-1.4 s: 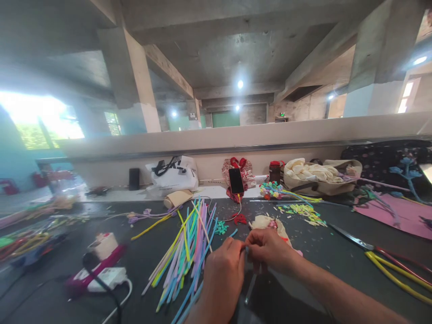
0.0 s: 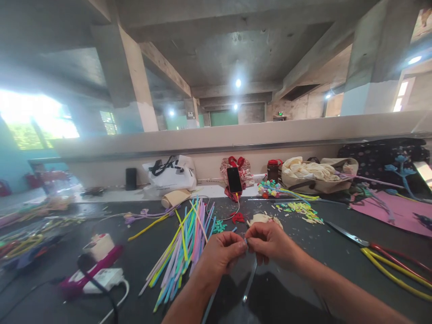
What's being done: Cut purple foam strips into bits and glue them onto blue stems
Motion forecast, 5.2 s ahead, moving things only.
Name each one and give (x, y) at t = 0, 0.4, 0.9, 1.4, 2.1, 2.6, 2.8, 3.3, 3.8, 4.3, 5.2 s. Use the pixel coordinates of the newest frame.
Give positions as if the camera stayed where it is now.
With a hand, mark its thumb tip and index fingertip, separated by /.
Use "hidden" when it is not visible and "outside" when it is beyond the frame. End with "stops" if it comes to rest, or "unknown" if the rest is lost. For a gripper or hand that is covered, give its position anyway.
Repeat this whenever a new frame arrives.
blue pipe cleaner stem: (213, 295) (214, 300) (223, 294) (229, 293) (232, 291) (231, 295) (229, 297) (233, 292) (237, 299) (233, 297) (243, 260)
left hand: (249, 242)/(243, 250) (251, 247)/(243, 251) (245, 244)/(240, 250) (245, 243)/(241, 249) (247, 243)/(241, 254) (250, 244)/(247, 258) (251, 247)/(246, 258) (247, 246)/(243, 255) (250, 249)/(244, 261) (245, 248)/(239, 261) (247, 253)/(242, 265)
right hand: (251, 244)/(248, 247) (254, 252)/(251, 254) (250, 245)/(248, 249) (249, 242)/(242, 246) (252, 238)/(252, 245) (258, 247)/(253, 249) (257, 249)/(253, 253) (252, 248)/(251, 251) (248, 247)/(246, 249) (252, 250)/(246, 251) (260, 236)/(254, 237)

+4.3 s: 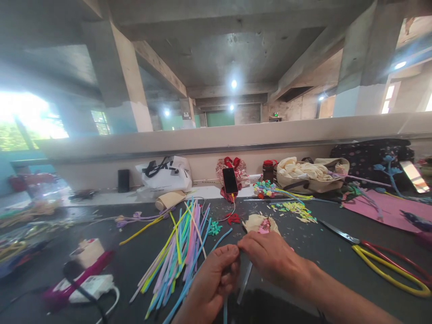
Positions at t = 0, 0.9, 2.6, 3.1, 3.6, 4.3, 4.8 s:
blue pipe cleaner stem: (226, 301) (237, 262) hidden hidden (233, 285) (232, 268) (225, 253)
right hand: (246, 252)/(241, 253) (255, 237)/(249, 239) (253, 278)/(254, 279) (264, 241)/(255, 246) (251, 276)/(249, 285) (271, 229)/(267, 234) (245, 239)/(246, 247)

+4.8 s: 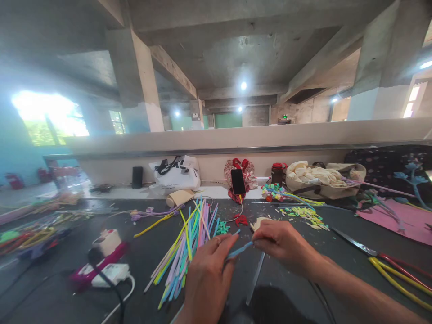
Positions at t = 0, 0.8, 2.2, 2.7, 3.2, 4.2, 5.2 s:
blue pipe cleaner stem: (236, 253) (221, 288) (234, 240) (217, 237) (222, 276) (215, 276) (233, 285)
left hand: (230, 257)/(238, 237) (244, 237)/(243, 241) (241, 237)/(238, 243) (224, 238)/(222, 243) (241, 236)/(238, 241) (233, 238)/(231, 242) (245, 242)/(244, 251)
right hand: (256, 241)/(257, 249) (244, 241)/(237, 245) (284, 250)/(278, 249) unknown

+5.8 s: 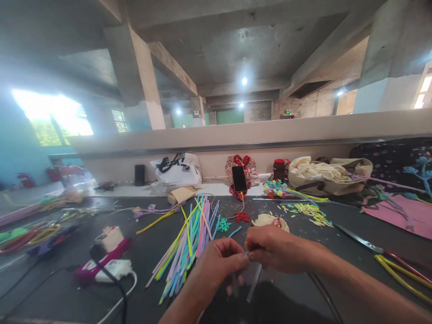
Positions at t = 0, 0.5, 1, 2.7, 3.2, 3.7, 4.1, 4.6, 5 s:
blue pipe cleaner stem: (246, 257) (219, 285) (225, 289) hidden (251, 319) (222, 265) (237, 254) (236, 255) (230, 275)
left hand: (251, 256)/(244, 260) (240, 247)/(237, 252) (243, 245)/(239, 250) unknown
right hand: (254, 256)/(252, 259) (242, 242)/(237, 247) (246, 245)/(238, 249) (261, 316)/(270, 317) (255, 306)/(262, 304) (263, 240)/(258, 240) (236, 233)/(238, 242) (252, 205)/(249, 211) (246, 230)/(243, 229)

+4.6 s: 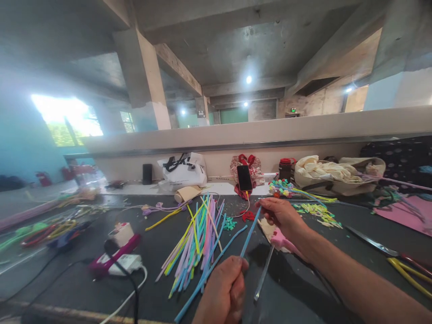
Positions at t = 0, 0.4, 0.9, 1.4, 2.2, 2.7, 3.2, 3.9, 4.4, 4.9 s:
blue pipe cleaner stem: (244, 252) (238, 271) (235, 257) (230, 277) stops
blue pipe cleaner stem: hidden hidden hidden (207, 252) (217, 230) (211, 234) (215, 239) (216, 241) (222, 245) (225, 245)
left hand: (242, 256)/(248, 269) (233, 288)/(241, 288) (232, 279)/(239, 267) (234, 275)/(240, 266) (213, 236)/(217, 235) (208, 241)/(211, 243) (212, 246)/(216, 251) (212, 248)/(216, 256) (218, 252)/(220, 255) (222, 253)/(224, 258)
right hand: (259, 204)/(255, 210) (252, 228)/(249, 228) (225, 227)/(224, 223) (243, 209)/(241, 211) (246, 218)/(247, 220) (242, 216)/(239, 216) (234, 236)/(234, 232) (267, 241)/(264, 245) (257, 217)/(251, 216) (297, 264)/(292, 270)

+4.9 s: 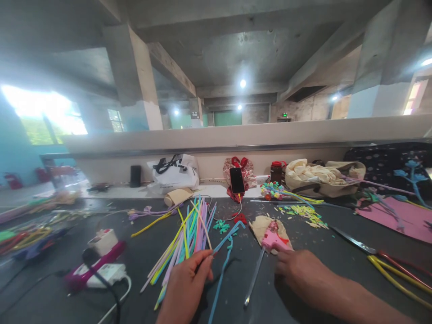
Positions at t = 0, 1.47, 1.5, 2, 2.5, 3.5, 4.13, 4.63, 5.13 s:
blue pipe cleaner stem: (215, 250) (206, 286) (205, 285) (223, 285) (243, 286) (230, 251) (239, 270) hidden hidden
left hand: (212, 258)/(215, 264) (229, 275)/(226, 289) (228, 273)/(226, 288) unknown
right hand: (286, 267)/(282, 272) (239, 271)/(234, 276) (241, 271)/(236, 276) (256, 308)/(254, 314) (254, 303)/(251, 305) (242, 262)/(239, 265) (249, 277)/(241, 280) (255, 300)/(254, 301) (256, 296)/(254, 302)

